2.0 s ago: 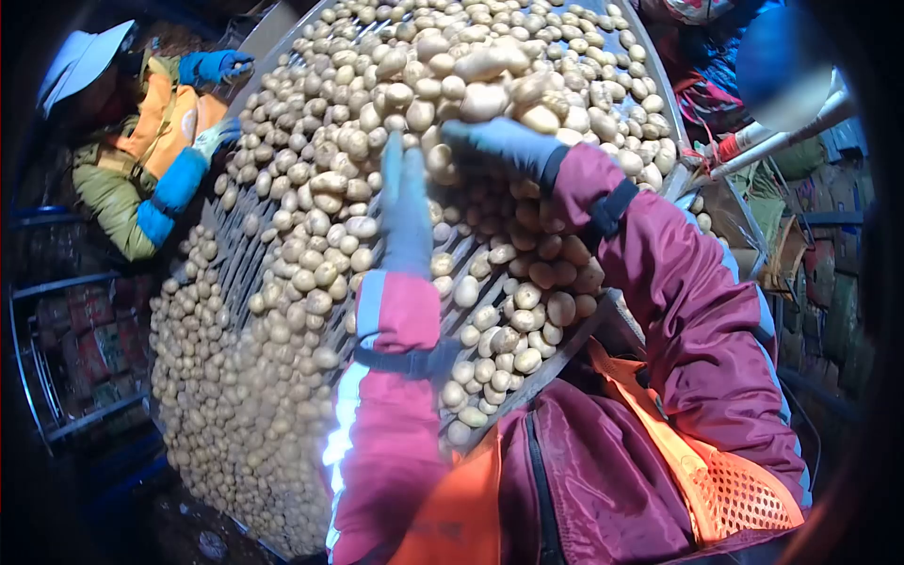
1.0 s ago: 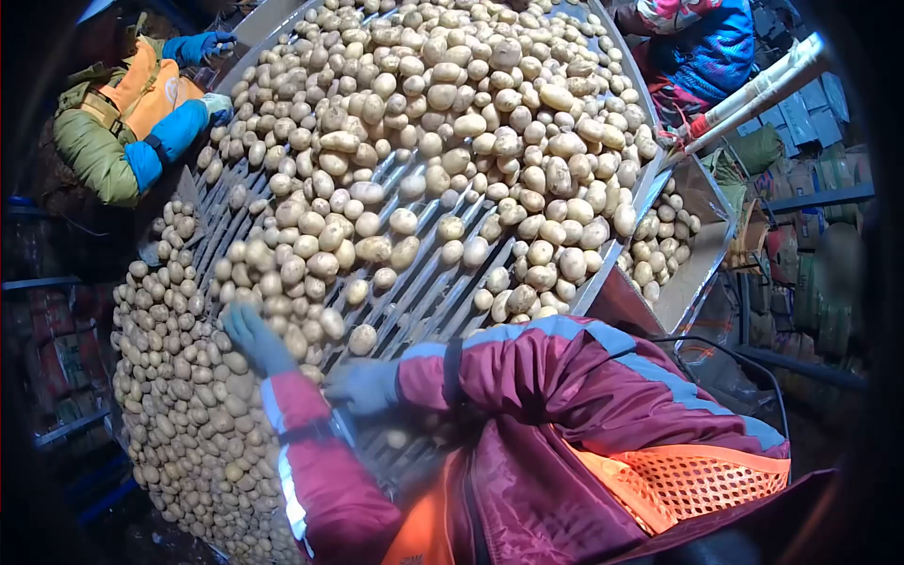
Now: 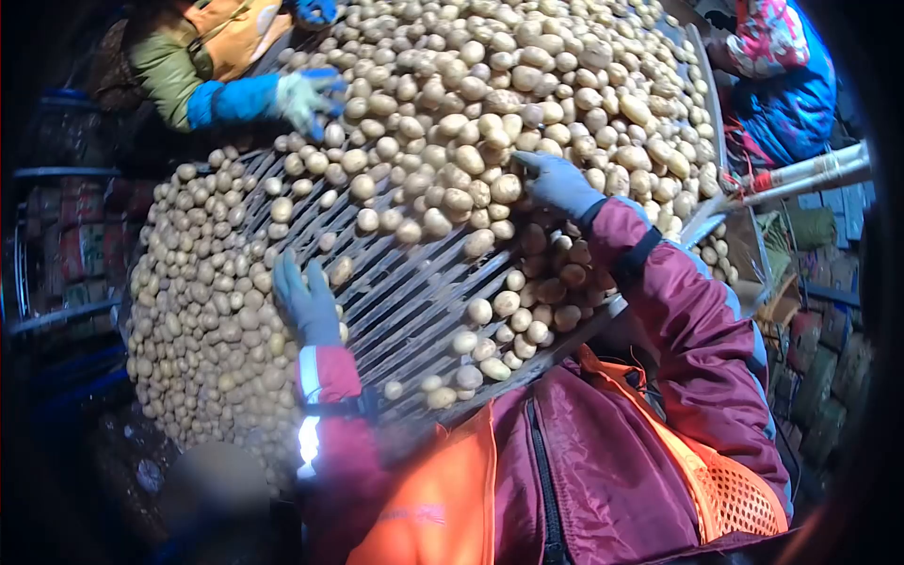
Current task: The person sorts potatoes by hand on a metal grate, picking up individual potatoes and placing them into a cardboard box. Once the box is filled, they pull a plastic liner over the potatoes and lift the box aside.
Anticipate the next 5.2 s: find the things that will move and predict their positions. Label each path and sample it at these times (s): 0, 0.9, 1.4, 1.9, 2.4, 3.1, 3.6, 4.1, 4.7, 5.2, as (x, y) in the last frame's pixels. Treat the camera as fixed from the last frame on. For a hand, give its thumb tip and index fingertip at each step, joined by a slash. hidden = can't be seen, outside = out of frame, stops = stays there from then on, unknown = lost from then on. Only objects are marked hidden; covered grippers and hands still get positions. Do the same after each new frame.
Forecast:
small potato: hidden hidden hidden (433, 266) (495, 311) (675, 383) hidden hidden hidden hidden
left hand: (313, 264)/(289, 249) (262, 337)/(250, 328) (313, 370)/(281, 361) (340, 372)/(304, 359) (388, 370)/(367, 342) (372, 295)/(353, 276) (372, 287)/(351, 271) (435, 305)/(414, 274) (402, 321)/(372, 293) (451, 248)/(414, 216)
right hand: (522, 188)/(516, 167) (493, 193)/(500, 185) (540, 188)/(532, 178) (446, 283)/(422, 249) (499, 280)/(467, 298) (682, 359)/(672, 358) (692, 444)/(688, 440) (671, 308)/(658, 293) (468, 332)/(455, 332) (509, 317)/(492, 315)

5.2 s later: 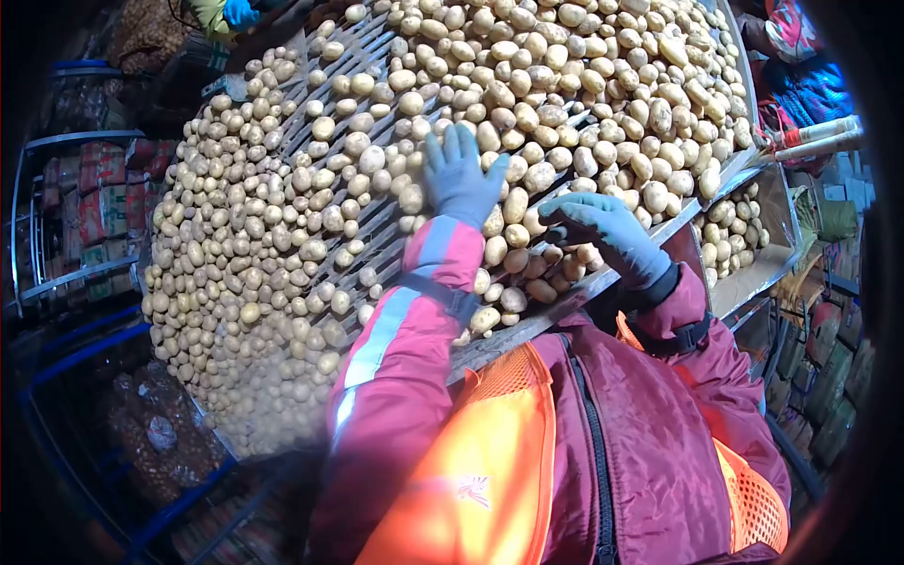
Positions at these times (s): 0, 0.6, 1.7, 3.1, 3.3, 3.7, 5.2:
left hand: (502, 158)/(465, 125) (429, 166)/(422, 141) (437, 164)/(433, 145) (464, 154)/(460, 141) (463, 170)/(459, 149) (543, 204)/(534, 177) (461, 158)/(454, 140)
right hand: (570, 209)/(550, 212) (567, 210)/(548, 208) (528, 214)/(515, 214) (549, 195)/(536, 202) (560, 189)/(545, 202) (555, 177)/(526, 182) (544, 235)/(520, 201)

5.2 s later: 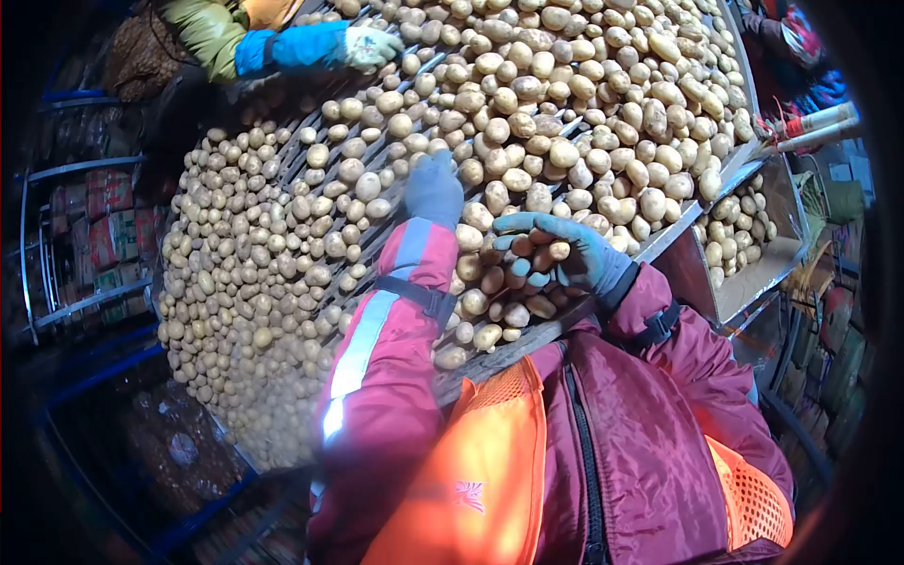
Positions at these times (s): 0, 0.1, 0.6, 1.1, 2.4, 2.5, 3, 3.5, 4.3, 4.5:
handful of small potatoes: (541, 250) (546, 248) (551, 258) (556, 305) (536, 310) (533, 312) (498, 315) (481, 322) (452, 337) (447, 339)
small pale potato: hidden hidden hidden hidden hidden hidden hidden (357, 292) (371, 320) (375, 317)
left hand: (453, 178)/(445, 160) (453, 172)/(444, 158) (451, 185)/(455, 172) (539, 186)/(539, 169) (327, 247)/(315, 233) (327, 251)/(307, 235) (350, 321)/(343, 310) (358, 297)/(350, 281) (373, 322)/(363, 309) (377, 319)/(366, 306)
right hand: (531, 262)/(507, 227) (542, 241)/(507, 224) (541, 243)/(520, 242) (551, 294)/(531, 287) (535, 280)/(513, 292) (531, 284)/(510, 293) (494, 281)/(468, 305) (471, 286)/(453, 307) (439, 309)/(427, 328) (429, 311)/(418, 334)

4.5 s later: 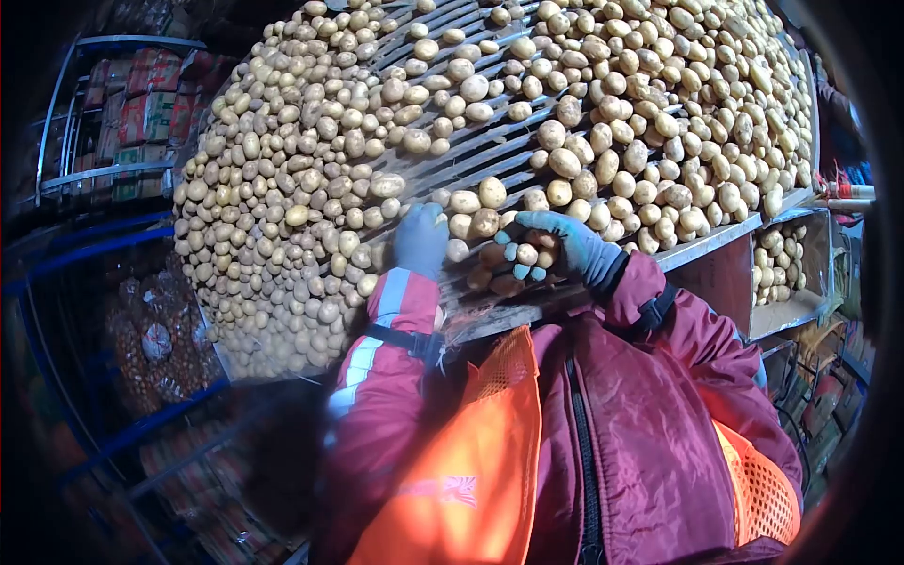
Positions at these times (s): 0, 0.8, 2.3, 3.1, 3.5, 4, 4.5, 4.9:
handful of small potatoes: (533, 250) (555, 219) (589, 200) (592, 206) (591, 215) (586, 220) (583, 224) (603, 219)
left hand: (441, 223)/(433, 206) (521, 189)/(517, 158) (446, 84)/(442, 80) (382, 136)/(383, 126) (392, 126)/(407, 107) (435, 115)/(441, 104) (483, 118)/(479, 106) (469, 96)/(473, 97)
right hand: (525, 214)/(502, 237) (562, 195)/(541, 191) (588, 175)/(562, 178) (594, 179)/(568, 184) (592, 188)/(567, 193) (590, 189)/(566, 197) (575, 251)/(557, 207) (605, 202)/(578, 197)

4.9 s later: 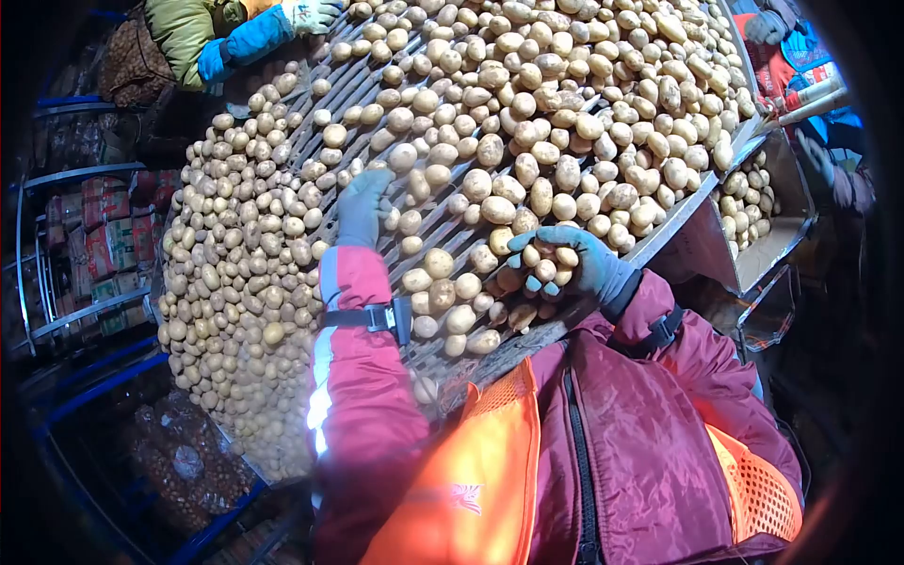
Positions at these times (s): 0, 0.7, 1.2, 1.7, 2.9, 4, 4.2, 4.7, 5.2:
handful of small potatoes: (547, 263) (577, 257) (601, 243) (598, 241) (591, 240) (557, 227) (542, 239) (590, 221) (746, 212)
left hand: (383, 178)/(388, 176) (408, 205)/(394, 200) (393, 139)/(414, 122) (440, 160)/(439, 158) (427, 111)/(441, 103) (512, 187)/(506, 170) (538, 227)/(524, 194) (592, 223)/(586, 186) (758, 217)/(761, 191)
right hand: (544, 246)/(516, 249) (569, 267)/(545, 245) (595, 223)/(568, 223) (594, 226)/(568, 220) (584, 218)/(561, 225) (557, 191)/(526, 202) (535, 206)/(513, 205) (584, 212)/(570, 187) (743, 200)/(737, 184)

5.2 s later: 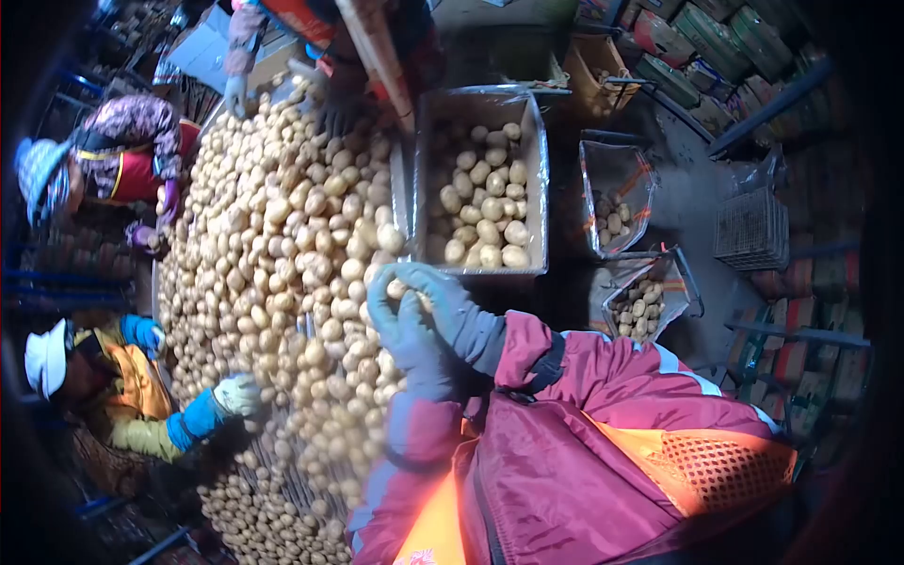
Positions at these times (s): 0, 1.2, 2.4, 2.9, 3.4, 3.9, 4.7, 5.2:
left hand: (406, 297)/(390, 272) (493, 143)/(492, 135) (297, 438)/(283, 434) (297, 324)/(294, 325) (301, 317)/(299, 320) (306, 323)/(298, 327) (299, 365)/(277, 354) (315, 447)/(298, 442)
right hand: (405, 279)/(390, 275) (549, 116)/(531, 120) (346, 400)/(345, 408) (366, 358)/(365, 370) (377, 334)/(374, 347) (364, 323)/(361, 341) (344, 351)/(351, 367) (328, 383)/(343, 399)

